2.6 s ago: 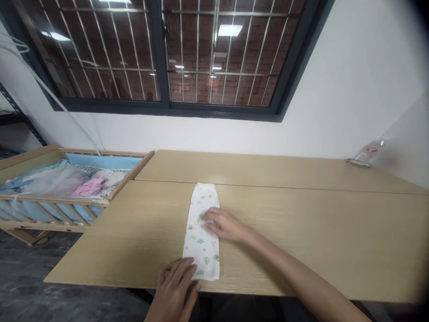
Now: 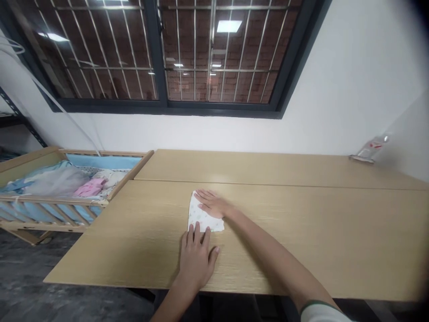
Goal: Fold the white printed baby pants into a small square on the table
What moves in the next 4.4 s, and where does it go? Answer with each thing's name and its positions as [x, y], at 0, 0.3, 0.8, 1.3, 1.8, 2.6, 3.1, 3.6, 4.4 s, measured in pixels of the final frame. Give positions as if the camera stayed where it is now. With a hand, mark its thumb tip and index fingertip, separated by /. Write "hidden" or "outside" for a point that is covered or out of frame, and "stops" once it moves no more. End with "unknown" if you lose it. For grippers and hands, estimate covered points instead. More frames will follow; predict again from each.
white printed baby pants: [204, 212] [204, 212] [206, 210] [205, 203] [205, 200] [205, 199] [205, 199] [206, 197] [204, 205]
left hand: [216, 246]/[209, 227] [205, 241]/[205, 228] [194, 224]/[196, 227] [198, 205]/[194, 208] [195, 195]/[191, 196] [208, 205]/[199, 190] [206, 208]/[195, 189] [198, 204]/[201, 195] [196, 208]/[194, 198]
right hand: [199, 205]/[193, 194] [203, 201]/[199, 189] [214, 227]/[208, 213] [214, 202]/[212, 203] [214, 194]/[217, 190] [202, 203]/[204, 190] [207, 207]/[216, 189] [215, 205]/[210, 191] [208, 191]/[213, 187]

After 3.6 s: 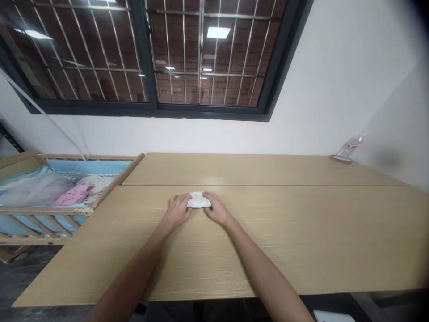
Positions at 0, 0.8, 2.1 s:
left hand: [189, 207]/[192, 197] [187, 211]/[186, 201] [208, 232]/[199, 215]
right hand: [207, 207]/[201, 194] [199, 193]/[205, 189] [193, 202]/[189, 193]

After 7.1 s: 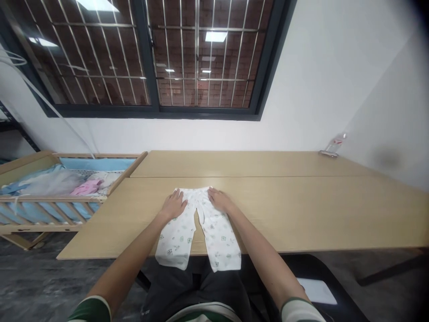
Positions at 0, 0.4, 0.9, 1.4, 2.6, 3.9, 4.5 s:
white printed baby pants: [198, 221] [197, 212] [198, 206] [196, 206] [178, 213] [178, 208] [178, 208]
left hand: [186, 200]/[183, 192] [186, 191]/[183, 185] [195, 188]/[193, 183] [242, 239]/[232, 239] [165, 231]/[160, 248] [180, 261]/[181, 244] [184, 259]/[182, 242]
right hand: [210, 195]/[206, 193] [209, 187]/[206, 184] [210, 180]/[209, 178] [211, 179]/[212, 179] [183, 176]/[183, 173] [166, 238]/[154, 226] [182, 187]/[179, 180]

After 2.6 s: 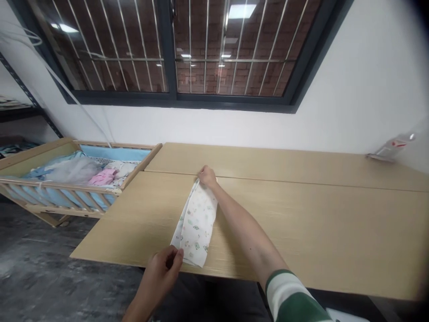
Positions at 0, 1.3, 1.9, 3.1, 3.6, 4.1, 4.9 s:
white printed baby pants: [197, 224] [199, 221] [199, 221] [220, 225] [224, 228] [220, 205] [218, 203]
left hand: [183, 248]/[177, 268] [198, 281]/[199, 261] [202, 279]/[201, 258] [225, 283]/[223, 267] [209, 271]/[219, 268] [211, 183]/[210, 183] [228, 236]/[220, 222]
right hand: [200, 176]/[201, 172] [183, 253]/[169, 236] [199, 189]/[196, 180] [232, 281]/[225, 258] [245, 264]/[238, 266] [228, 186]/[227, 185] [207, 216]/[198, 203]

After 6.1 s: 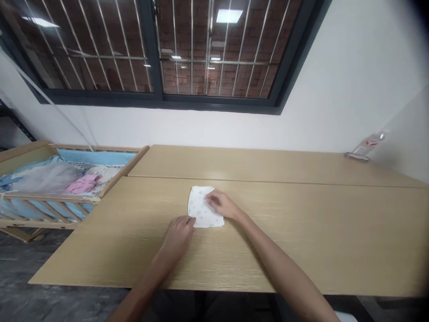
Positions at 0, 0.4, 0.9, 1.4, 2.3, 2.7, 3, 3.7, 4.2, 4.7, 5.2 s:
white printed baby pants: [204, 207] [205, 202] [205, 197] [202, 195] [203, 194] [203, 194] [202, 194] [206, 194] [204, 205] stops
left hand: [192, 227]/[196, 225] [193, 210]/[193, 213] [196, 199]/[197, 200] [191, 192]/[190, 193] [207, 203]/[205, 188] [204, 204]/[197, 188] [200, 205]/[199, 191] [196, 192]/[196, 187] [198, 204]/[198, 198] [209, 221]/[201, 207] [216, 232]/[209, 217]
right hand: [208, 200]/[205, 198] [215, 228]/[207, 210] [215, 195]/[213, 195] [215, 189]/[215, 186] [201, 197]/[199, 186] [203, 199]/[208, 184] [205, 204]/[209, 184] [214, 188]/[218, 180] [209, 194]/[215, 190] [210, 191]/[210, 185] [196, 217]/[188, 207]

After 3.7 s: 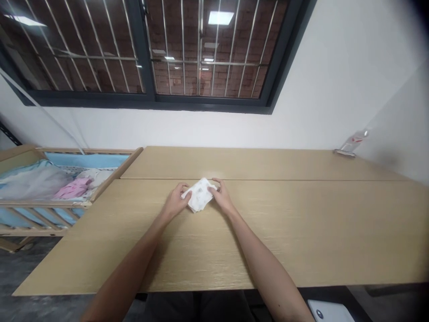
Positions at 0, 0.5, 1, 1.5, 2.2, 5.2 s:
white printed baby pants: [200, 194] [199, 205] [199, 202] [197, 204] [197, 204] outside
left hand: [190, 192]/[190, 187] [192, 204]/[192, 198] [202, 221]/[195, 207] [210, 231]/[204, 217] [209, 231]/[202, 216] unknown
right hand: [208, 188]/[212, 179] [203, 194]/[209, 189] [204, 190]/[203, 184] [190, 217]/[181, 208] [197, 192]/[194, 184] outside

